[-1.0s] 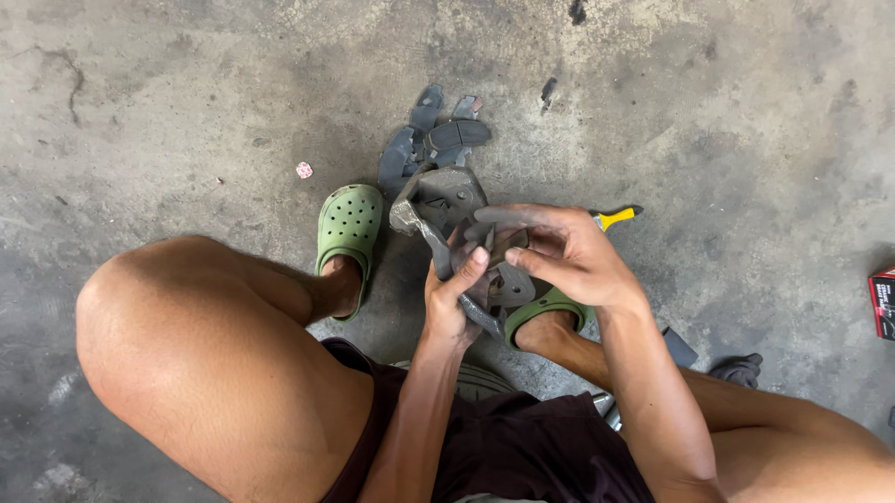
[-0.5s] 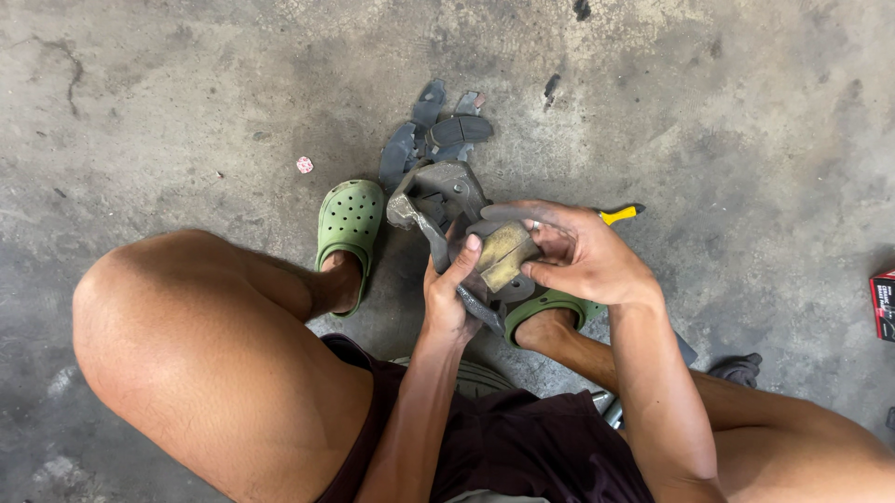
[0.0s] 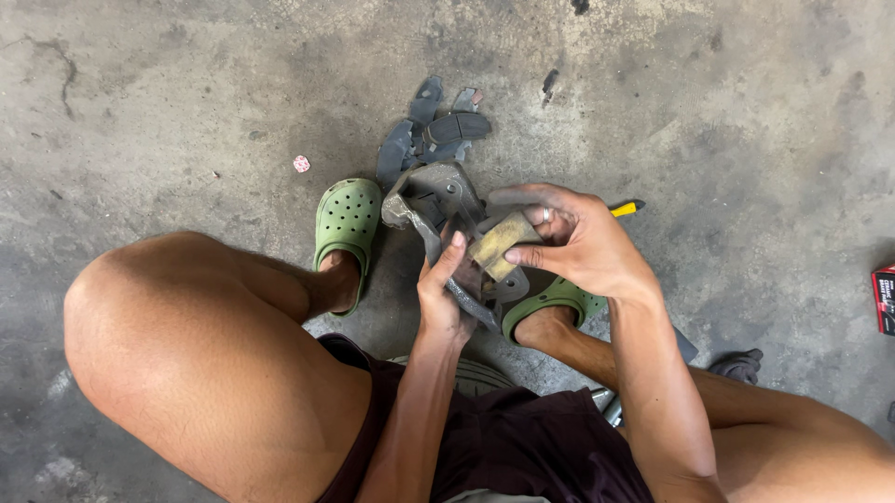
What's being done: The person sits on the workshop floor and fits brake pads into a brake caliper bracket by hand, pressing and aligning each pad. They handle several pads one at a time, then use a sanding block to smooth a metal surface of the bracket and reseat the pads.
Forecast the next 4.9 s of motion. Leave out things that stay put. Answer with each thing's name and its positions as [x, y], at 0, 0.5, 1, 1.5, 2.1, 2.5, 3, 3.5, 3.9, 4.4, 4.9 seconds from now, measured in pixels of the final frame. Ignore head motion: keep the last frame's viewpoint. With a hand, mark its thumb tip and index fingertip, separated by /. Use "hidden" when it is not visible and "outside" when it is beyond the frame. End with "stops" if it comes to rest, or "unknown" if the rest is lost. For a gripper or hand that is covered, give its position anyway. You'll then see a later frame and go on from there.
folded yellow and grey sandpaper: [505, 246] [518, 251] [513, 242] [526, 208] [517, 210] [498, 230] [495, 248] [498, 248] [493, 231] [494, 230] [497, 225]
right hand: [508, 259]/[498, 200] [526, 250]/[518, 219] [525, 257]/[518, 231] [527, 209]/[525, 205] [520, 217]/[515, 187] [500, 251]/[494, 219] [505, 271]/[495, 246] [502, 274]/[487, 230] [509, 274]/[494, 208] [509, 271]/[491, 208] [522, 246]/[502, 195]

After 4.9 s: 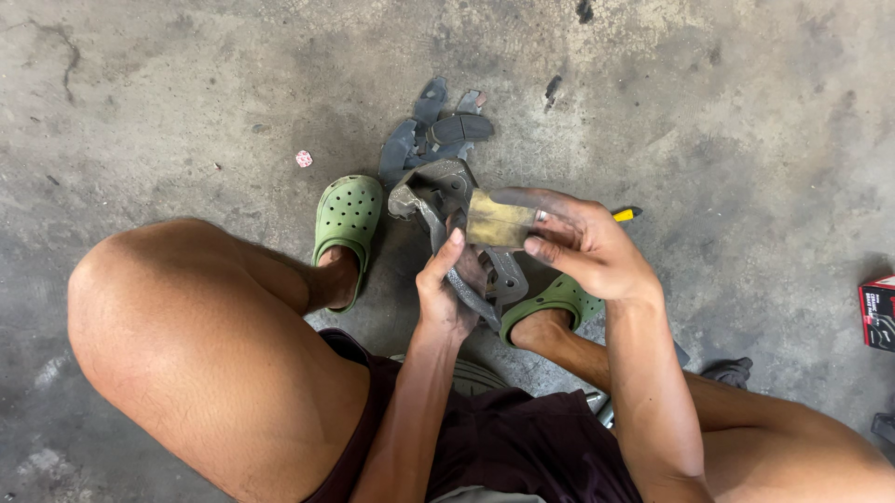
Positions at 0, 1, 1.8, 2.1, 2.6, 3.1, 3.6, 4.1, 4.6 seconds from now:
folded yellow and grey sandpaper: [501, 224] [481, 249] [483, 242] [485, 236] [485, 232] [499, 229] [492, 236] [489, 252] [504, 243]
left hand: [454, 235]/[480, 206] [463, 239]/[487, 227] [470, 239]/[486, 221] [470, 237]/[484, 217] [463, 235]/[487, 225] [459, 234]/[485, 211] [457, 237]/[485, 219] [452, 238]/[482, 221] [450, 229]/[484, 207]
right hand: [525, 245]/[507, 194] [509, 284]/[490, 213] [490, 274]/[484, 213] [482, 266]/[485, 206] [486, 255]/[495, 216] [514, 224]/[515, 206] [498, 246]/[492, 221] [503, 245]/[502, 208] [517, 223]/[524, 193]

